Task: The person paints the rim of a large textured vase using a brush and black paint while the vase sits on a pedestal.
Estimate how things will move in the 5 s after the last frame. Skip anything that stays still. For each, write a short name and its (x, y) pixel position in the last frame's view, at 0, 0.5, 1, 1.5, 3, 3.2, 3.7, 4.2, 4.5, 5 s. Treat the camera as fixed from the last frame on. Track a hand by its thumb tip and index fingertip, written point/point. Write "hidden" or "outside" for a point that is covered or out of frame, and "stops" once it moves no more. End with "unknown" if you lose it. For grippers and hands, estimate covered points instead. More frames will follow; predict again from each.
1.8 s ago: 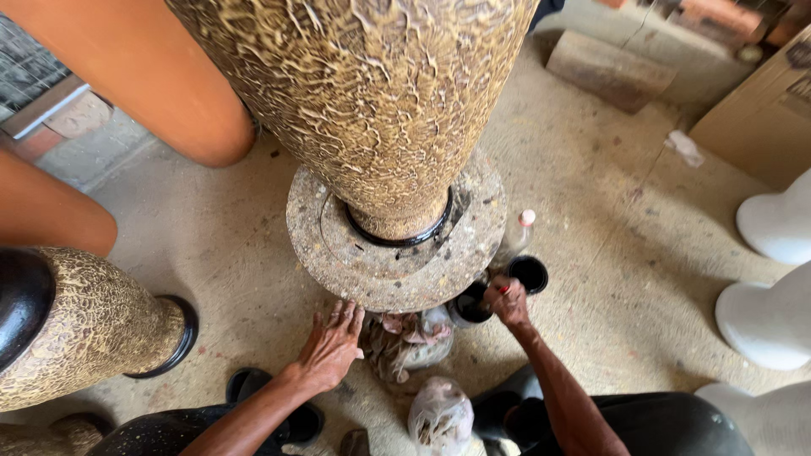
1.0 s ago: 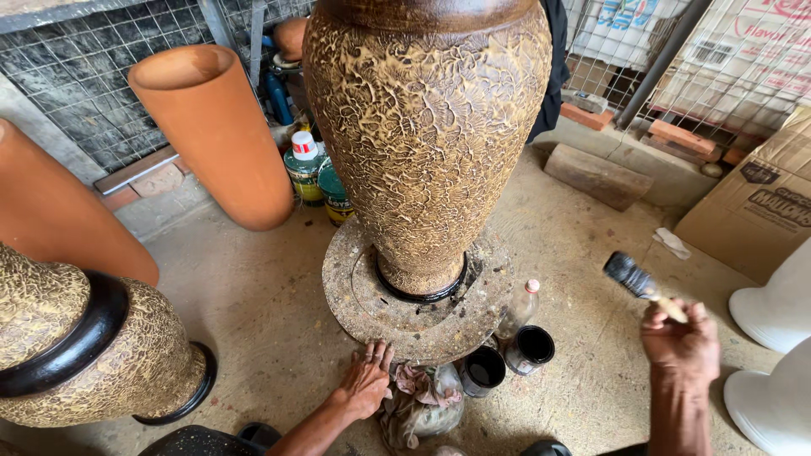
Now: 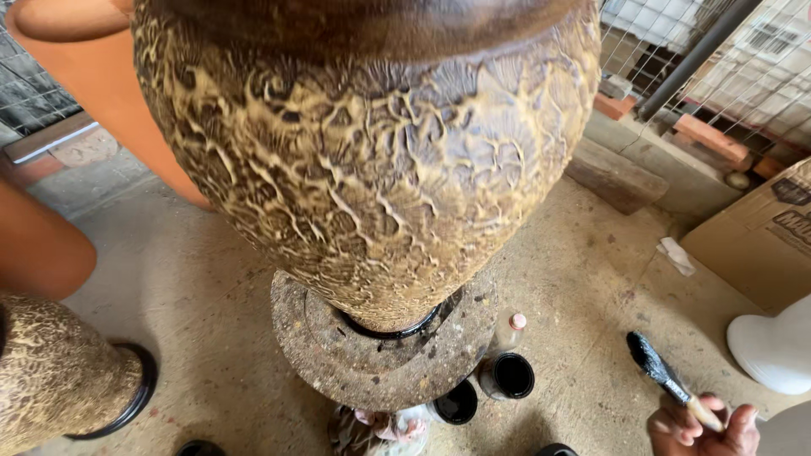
paintbrush with red-tipped wooden handle: (684, 398) (656, 297) (713, 261) (582, 64) outside (522, 12) (683, 33) (653, 251) (548, 321) (490, 349)
large textured gold-brown vase: (374, 152) (374, 152) (374, 152) (374, 152) (387, 95) (384, 99) (391, 98) (399, 130) (405, 161) (405, 161)
round paint-spattered turntable pedestal: (384, 351) (384, 351) (384, 351) (384, 351) (386, 303) (388, 305) stops
cup of black paint: (454, 402) (454, 402) (454, 402) (454, 402) (454, 402) (454, 402) (454, 402) (454, 402) (454, 402) (492, 313)
left hand: (435, 436)/(428, 392) (437, 420)/(427, 378) (374, 370)/(375, 333) (374, 361)/(374, 334) (366, 357)/(350, 328) (366, 359)/(343, 324) (342, 349)/(321, 313) (369, 357)/(354, 330) (451, 402)/(435, 389) (463, 395)/(444, 352)
right hand: (755, 416)/(716, 413) (718, 325)/(688, 325) (742, 309)/(740, 310) (625, 85)/(621, 102) (696, 10)/(676, 39) (581, 28)/(576, 43) (754, 56)/(734, 65) (689, 248)/(684, 248) (569, 313)/(581, 320) (486, 347)/(482, 346)

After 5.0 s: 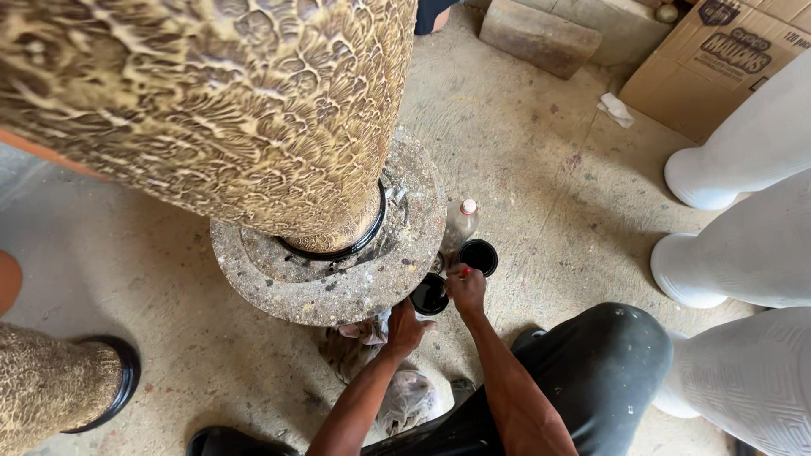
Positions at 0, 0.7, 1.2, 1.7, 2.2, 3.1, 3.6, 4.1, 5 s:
paintbrush with red-tipped wooden handle: (456, 275) (448, 272) (457, 262) (492, 250) (721, 199) outside hidden outside hidden
large textured gold-brown vase: (247, 101) (247, 101) (247, 101) (247, 101) (247, 101) outside outside outside outside
round paint-spattered turntable pedestal: (329, 272) (329, 272) (329, 272) (329, 272) (329, 272) (332, 259) (342, 258) (336, 256) (331, 255)
cup of black paint: (428, 295) (432, 286) (431, 283) (426, 290) (370, 383) stops
left hand: (436, 324)/(410, 287) (441, 311)/(425, 284) (437, 307)/(415, 273) (437, 314)/(417, 285) (400, 343)/(400, 304) (355, 309)/(357, 273) (361, 300)/(365, 270) (371, 307)/(357, 275) (313, 301)/(316, 273)
right hand: (451, 274)/(448, 273) (443, 276)/(444, 274) (451, 258)/(447, 262) (487, 254)/(483, 252) (777, 229)/(762, 241) unknown

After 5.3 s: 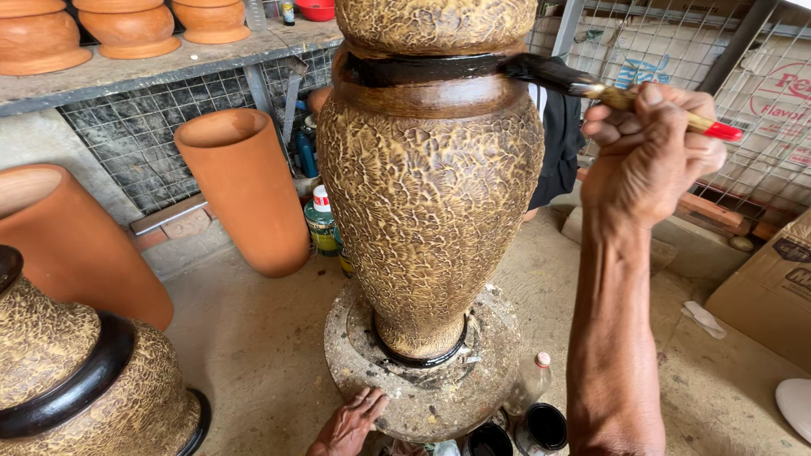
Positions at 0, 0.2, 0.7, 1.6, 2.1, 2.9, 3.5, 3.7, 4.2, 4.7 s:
paintbrush with red-tipped wooden handle: (606, 94) (642, 108) (534, 103) (527, 100) (603, 86) (472, 138) (527, 112) (562, 104) (682, 137) (486, 127)
left hand: (363, 423)/(383, 393) (366, 424)/(376, 388) (370, 428)/(361, 377) (374, 430)/(363, 372) (370, 427)/(356, 365) (374, 432)/(355, 370) (375, 421)/(353, 365) (374, 420)/(353, 365) (360, 415)/(351, 357) (382, 431)/(361, 373)
right hand: (660, 90)/(649, 108) (690, 111)/(679, 134) (578, 98)/(572, 108) (575, 89)/(572, 100) (657, 76)/(648, 101) (503, 152)/(506, 153) (557, 122)/(557, 122) (600, 107)/(599, 114) (727, 152)/(716, 171) (513, 141)/(515, 137)

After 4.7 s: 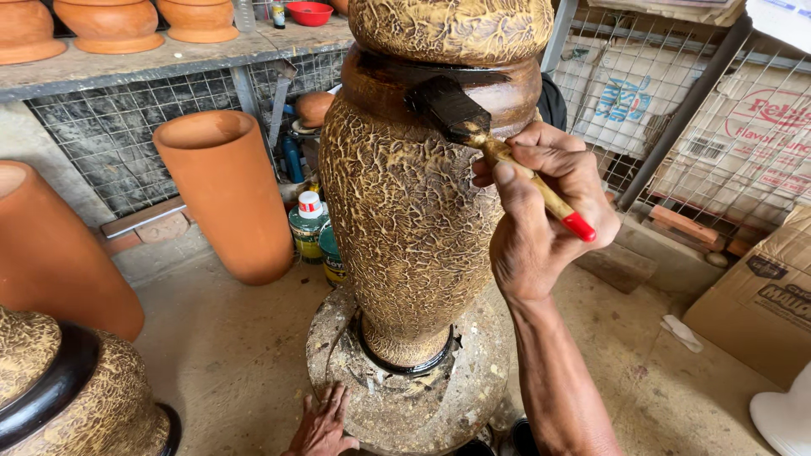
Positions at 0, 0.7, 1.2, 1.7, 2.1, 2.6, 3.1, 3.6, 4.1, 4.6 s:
paintbrush with red-tipped wooden handle: (489, 146) (625, 128) (553, 173) (643, 147) (560, 150) (686, 154) (542, 151) (523, 150) (685, 153) (622, 201)
large textured gold-brown vase: (418, 184) (424, 188) (423, 195) (435, 195) (419, 189) (425, 187) (425, 190) stops
left hand: (363, 449)/(343, 387) (349, 441)/(334, 382) (344, 445)/(332, 384) (347, 440)/(336, 383) (348, 433)/(332, 380) (350, 430)/(333, 378) (347, 430)/(332, 377) (344, 430)/(331, 377) (341, 429)/(332, 376) (329, 426)/(322, 368)
right hand: (517, 162)/(518, 158) (661, 134)/(661, 142) (595, 186)/(598, 191) (682, 159)/(673, 158) (592, 165)/(588, 166) (746, 165)/(736, 192) (585, 156)/(582, 171) (568, 153)/(563, 167) (739, 163)/(732, 189) (674, 212)/(664, 232)

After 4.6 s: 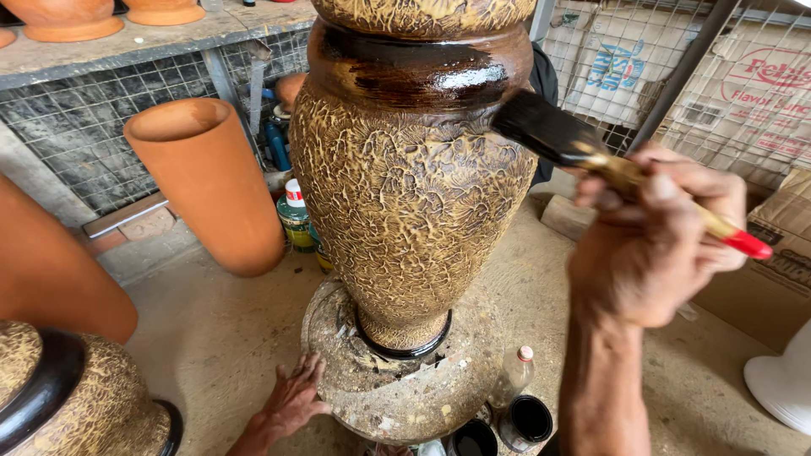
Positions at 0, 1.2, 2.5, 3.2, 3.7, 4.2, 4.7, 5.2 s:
paintbrush with red-tipped wooden handle: (613, 170) (581, 115) (705, 279) (649, 119) (679, 136) (755, 319) (505, 131) (522, 138)
left hand: (331, 410)/(321, 355) (346, 404)/(328, 360) (341, 400)/(322, 358) stops
right hand: (668, 178)/(658, 200) (627, 111)/(630, 135) (754, 293)/(741, 309) (691, 118)/(696, 137) (740, 145)/(732, 159) outside (549, 130)/(543, 134) (569, 143)/(563, 162)

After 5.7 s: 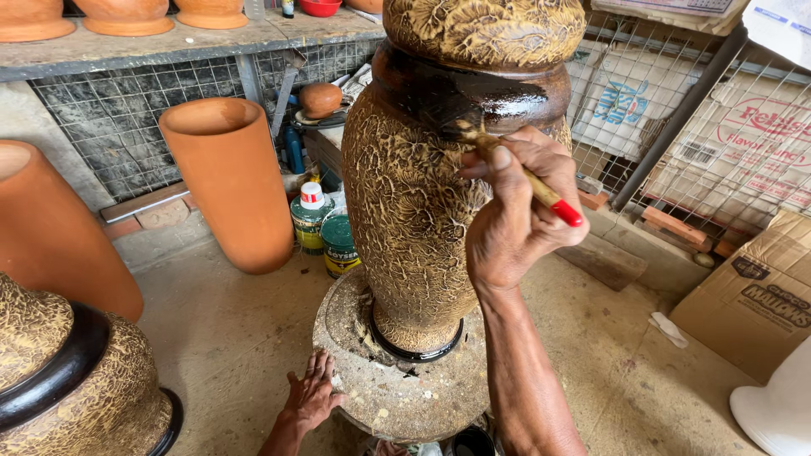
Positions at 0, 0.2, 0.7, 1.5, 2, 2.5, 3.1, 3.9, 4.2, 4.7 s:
paintbrush with red-tipped wooden handle: (489, 146) (507, 141) (576, 137) (654, 146) (702, 161) (647, 147) (774, 382) (557, 167) (569, 148) (558, 146)
left hand: (348, 394)/(328, 355) (348, 394)/(328, 354) (348, 393)/(329, 355) (348, 392)/(332, 353) (342, 390)/(332, 349) (337, 387)/(328, 346) (333, 383)/(325, 342) (354, 396)/(331, 355) stops
right hand: (503, 147)/(500, 157) (536, 149)/(535, 155) (625, 141)/(622, 152) (703, 150)/(701, 160) (736, 164)/(734, 174) (686, 155)/(690, 163) outside (600, 180)/(593, 193) (605, 151)/(600, 160) (599, 153)/(592, 173)

